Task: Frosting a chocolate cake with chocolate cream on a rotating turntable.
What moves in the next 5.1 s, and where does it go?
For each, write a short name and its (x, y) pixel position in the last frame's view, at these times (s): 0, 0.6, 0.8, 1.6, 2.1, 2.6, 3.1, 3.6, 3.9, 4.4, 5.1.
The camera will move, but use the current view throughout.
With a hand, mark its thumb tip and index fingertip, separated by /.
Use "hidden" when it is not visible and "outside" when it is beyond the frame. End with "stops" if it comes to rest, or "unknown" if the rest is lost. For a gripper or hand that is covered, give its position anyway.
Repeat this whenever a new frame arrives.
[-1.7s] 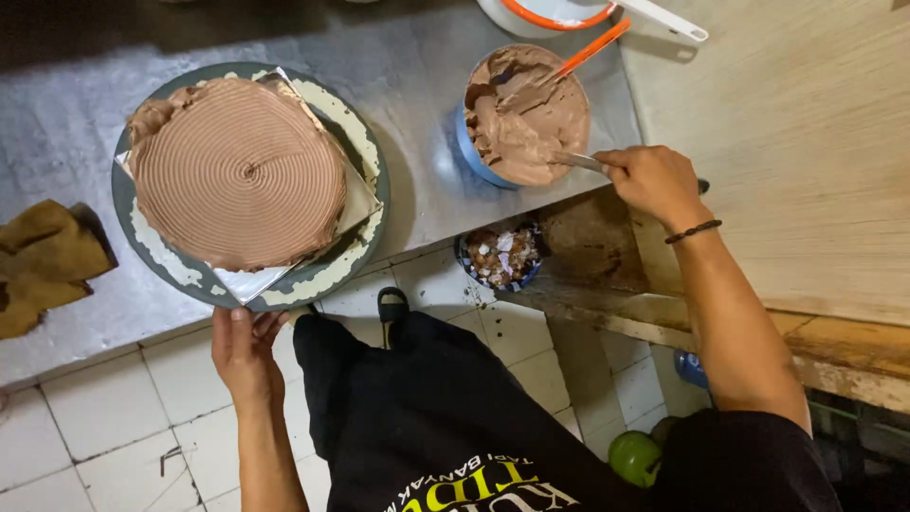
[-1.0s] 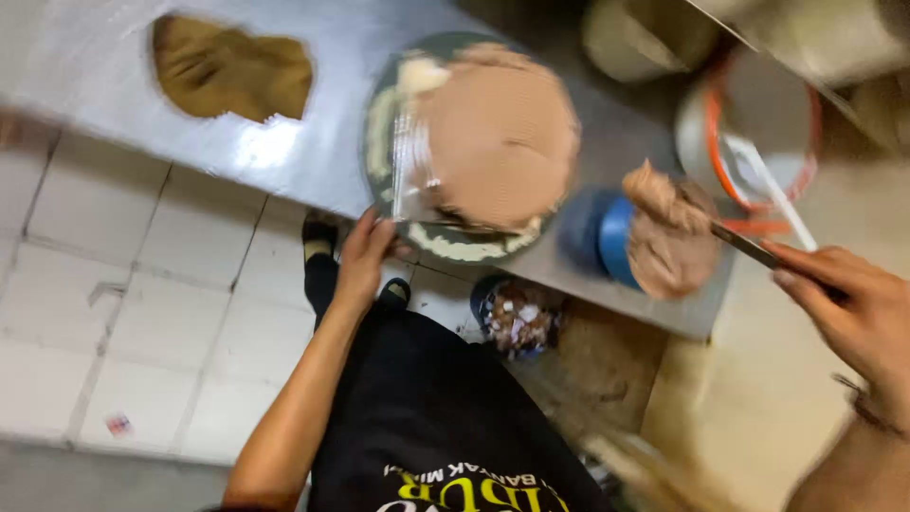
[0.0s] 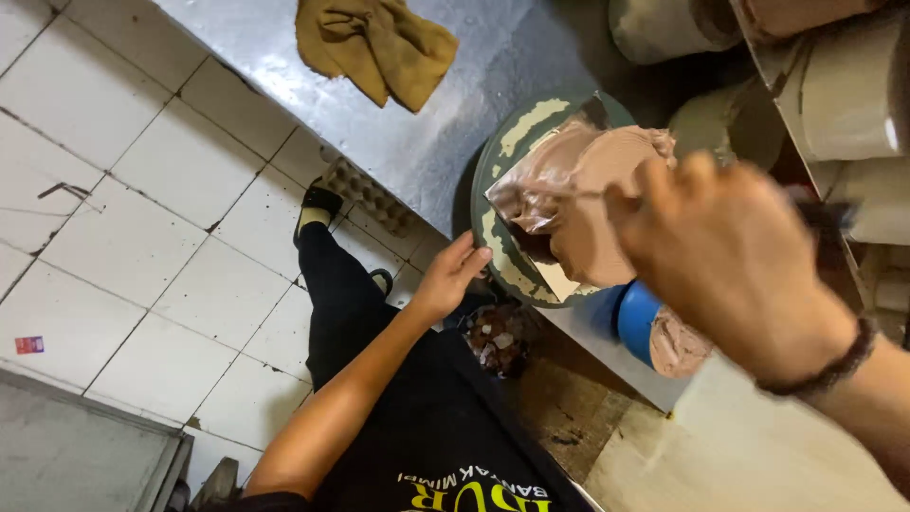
metal icing spatula with black handle: (654, 202) (661, 229) (666, 232) (656, 246) (663, 243) (796, 376) (668, 398) (743, 361) (712, 274) (682, 182) (651, 259)
worn green cake turntable: (563, 199) (562, 200) (565, 206) (565, 204) (565, 204) (536, 204) (527, 187) (544, 195) (556, 192) (565, 195) (562, 198)
chocolate frosted cake on foil board: (597, 202) (599, 202) (603, 206) (603, 206) (602, 205) (564, 206) (542, 179) (574, 195) (598, 194) stops
left hand: (487, 254)/(497, 234) (488, 258)/(498, 243) (485, 245)/(494, 236) (490, 251)/(491, 219) (490, 255)/(497, 229) (440, 237)/(434, 210) (443, 231)/(437, 199) (454, 247)/(441, 218) (487, 269)/(491, 249) (499, 280)/(506, 260) (489, 252)/(499, 243)
right hand: (652, 208)/(649, 177) (648, 229)/(634, 207) (678, 241)/(663, 209) (658, 246)/(657, 224) (652, 242)/(640, 221) (834, 411)/(817, 382) (683, 424)/(673, 408) (766, 411)/(765, 382) (739, 277)/(740, 253) (667, 188)/(673, 177) (653, 244)/(654, 236)

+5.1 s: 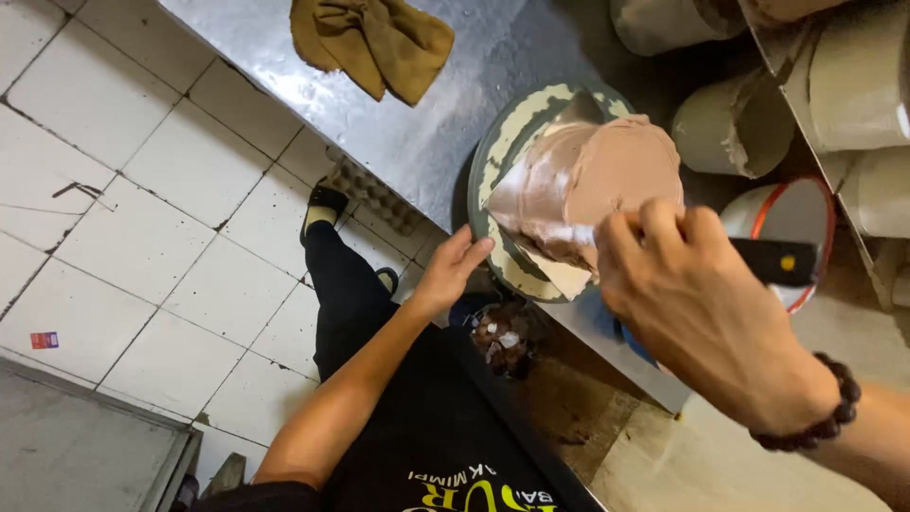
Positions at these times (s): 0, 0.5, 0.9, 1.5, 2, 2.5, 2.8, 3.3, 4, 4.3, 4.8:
metal icing spatula with black handle: (647, 245) (667, 193) (652, 247) (661, 198) (676, 217) (669, 172) (644, 245) (663, 226) (656, 242) (659, 239) (664, 243)
left hand: (487, 245)/(497, 236) (488, 257)/(495, 237) (483, 248)/(490, 228) (491, 269)/(498, 250) (488, 266)/(496, 250) (504, 289)/(511, 283) (483, 254)/(493, 237) (497, 256)/(503, 243) (464, 193)/(467, 166) (505, 269)/(505, 252) (502, 258)/(498, 238)
right hand: (649, 229)/(650, 221) (653, 200)/(649, 179) (625, 247)/(656, 230) (654, 194)/(631, 167) (653, 210)/(647, 186) (677, 184)/(655, 156) (648, 242)/(636, 218) (660, 221)/(640, 188) (658, 242)/(666, 214) (660, 240)/(661, 209) (659, 244)/(664, 219)

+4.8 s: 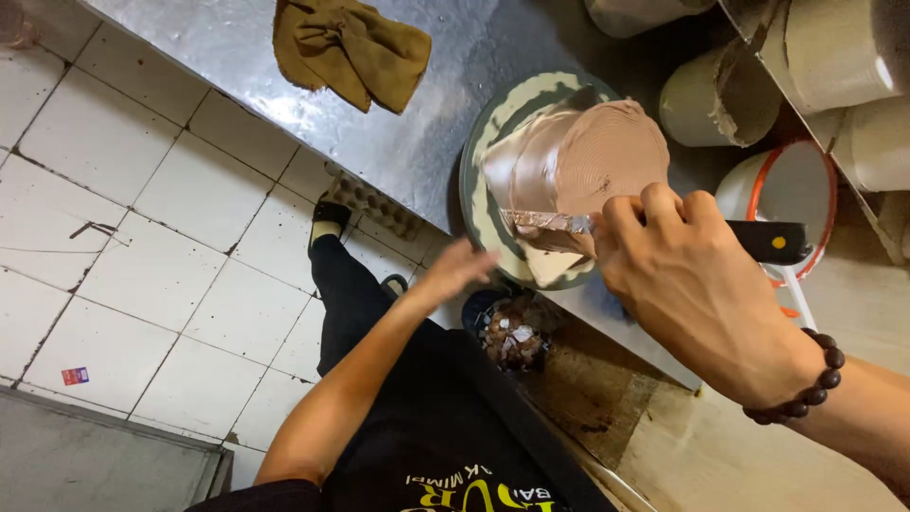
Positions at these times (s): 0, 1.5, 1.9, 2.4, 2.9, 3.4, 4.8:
metal icing spatula with black handle: (640, 229) (656, 329) (659, 363) (618, 441) (663, 364) (630, 319) (607, 300)
worn green cake turntable: (555, 181) (526, 180) (462, 159) (414, 152) (479, 128) (492, 158) (502, 156)
chocolate frosted cake on foil board: (590, 174) (555, 176) (475, 144) (414, 125) (489, 104) (503, 140) (516, 139)
left hand: (493, 257)/(492, 237) (431, 217)/(452, 204) (426, 256)/(438, 265) (372, 342)/(360, 324) (389, 136)/(405, 140) (473, 317)/(478, 317) (425, 200)/(438, 189)
right hand: (636, 231)/(638, 205) (702, 365)/(675, 327) (655, 376)/(653, 374) (605, 490)/(625, 456) (629, 419)/(654, 393) (619, 371)/(640, 334) (597, 360)/(615, 321)

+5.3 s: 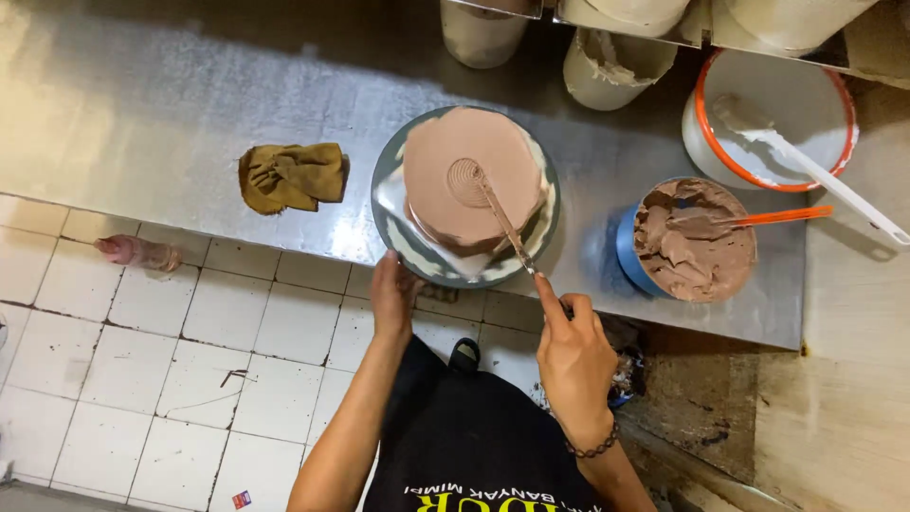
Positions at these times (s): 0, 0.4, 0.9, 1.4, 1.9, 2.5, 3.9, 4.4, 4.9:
metal icing spatula with black handle: (525, 260) (524, 259) (524, 261) (522, 259) (518, 258) (594, 278) (598, 192) (395, 168) (402, 192)
worn green cake turntable: (465, 198) (468, 196) (465, 197) (464, 197) (467, 197) (470, 197) (495, 203) (505, 192) (503, 188)
chocolate frosted cake on foil board: (471, 179) (475, 179) (472, 179) (468, 181) (474, 180) (477, 179) (515, 185) (528, 173) (525, 168)
left hand: (398, 256)/(414, 255) (427, 267)/(445, 277) (404, 256)/(421, 261) (495, 345)/(503, 335) (489, 345)/(497, 337) (443, 291)/(443, 273) (449, 291)/(457, 298) (456, 301)/(473, 286) (426, 262)/(426, 241)
right hand: (552, 316)/(539, 276) (549, 316)/(538, 274) (546, 316)/(536, 273) (545, 313)/(533, 271) (539, 311)/(528, 269) (588, 323)/(596, 284) (631, 243)/(630, 216) (391, 166)/(385, 159) (397, 191)/(373, 181)

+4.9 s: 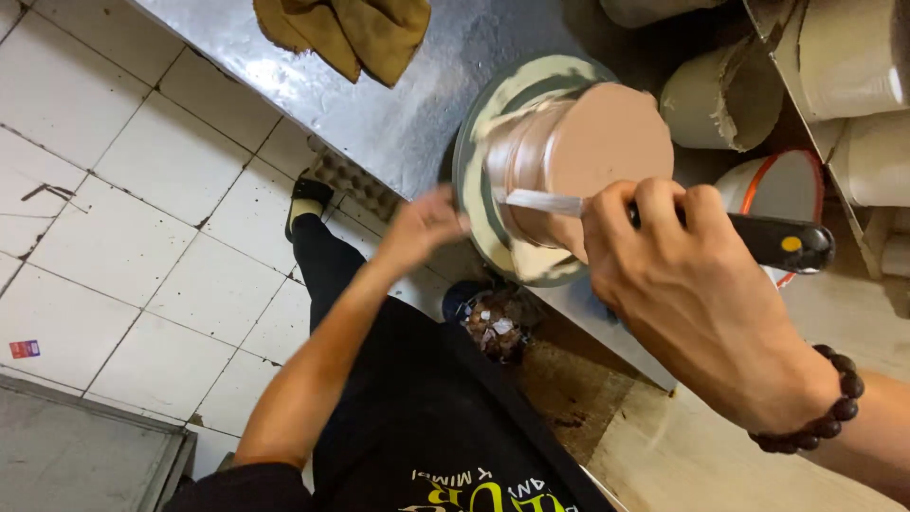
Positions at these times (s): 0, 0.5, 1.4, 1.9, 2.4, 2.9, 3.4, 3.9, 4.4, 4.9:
metal icing spatula with black handle: (640, 218) (629, 227) (628, 229) (634, 234) (638, 238) (639, 234) (641, 235) (642, 241) (710, 333) (650, 401)
worn green cake turntable: (553, 171) (551, 168) (544, 160) (546, 162) (551, 163) (554, 161) (552, 161) (554, 163) (538, 174) (506, 170)
chocolate frosted cake on foil board: (589, 166) (588, 163) (585, 155) (583, 160) (590, 158) (593, 156) (592, 160) (590, 164) (573, 176) (515, 156)
left hand: (466, 221)/(462, 187) (464, 237)/(483, 214) (465, 223)/(473, 194) (435, 181)/(444, 149) (458, 201)/(461, 176) (492, 260)/(498, 247) (497, 261)/(507, 238) (475, 229)/(480, 206) (461, 254)/(445, 214) (428, 248)/(433, 212)
right hand: (630, 209)/(594, 167) (636, 215)/(635, 183) (643, 225)/(643, 202) (644, 233)/(646, 208) (649, 234)/(649, 205) (649, 231)/(649, 201) (657, 234)/(650, 201) (656, 239)/(642, 199) (744, 367)/(711, 324) (642, 441)/(656, 425)

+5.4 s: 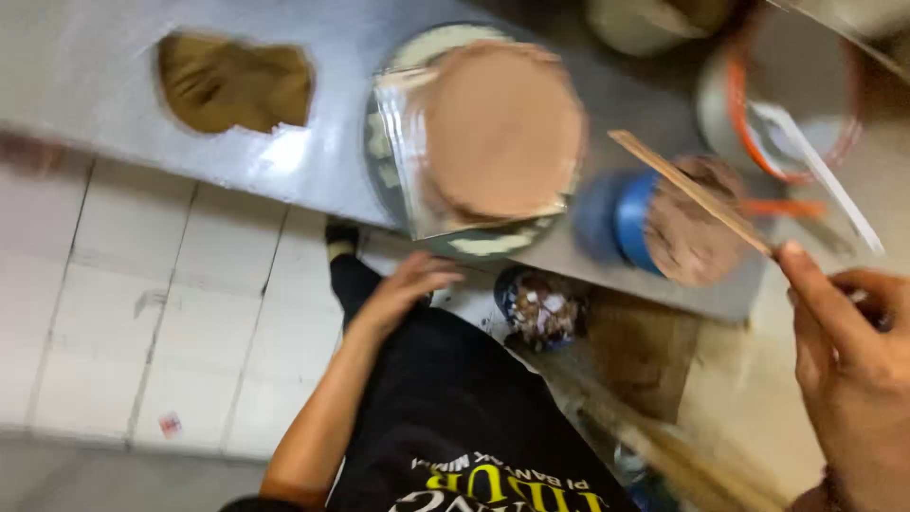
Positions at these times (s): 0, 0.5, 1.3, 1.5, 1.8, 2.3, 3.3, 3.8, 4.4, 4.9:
metal icing spatula with black handle: (754, 236) (438, 128) (472, 176) (477, 178) (480, 179) (481, 186) (490, 187) (501, 189) (506, 188) (520, 195)
worn green cake turntable: (466, 142) (450, 137) (451, 133) (447, 134) (441, 133) (448, 130) stops
chocolate frosted cake on foil board: (496, 134) (484, 123) (486, 113) stops
left hand: (439, 280)/(446, 264) (456, 261)/(458, 240) (445, 265)/(457, 233) (427, 243)/(438, 220) (352, 199)/(364, 169) (395, 217)/(391, 192) (424, 246)/(438, 222) (405, 232)/(420, 207) (416, 241)/(426, 217) (344, 197)/(365, 178)
right hand: (794, 293)/(788, 251) (430, 120)/(431, 104) (459, 165)/(451, 144) (461, 168)/(451, 141) (472, 171)/(455, 143) (465, 180)/(460, 149) (486, 188)/(456, 148) (506, 195)/(458, 153) (508, 183)/(482, 150) (530, 199)/(503, 156)

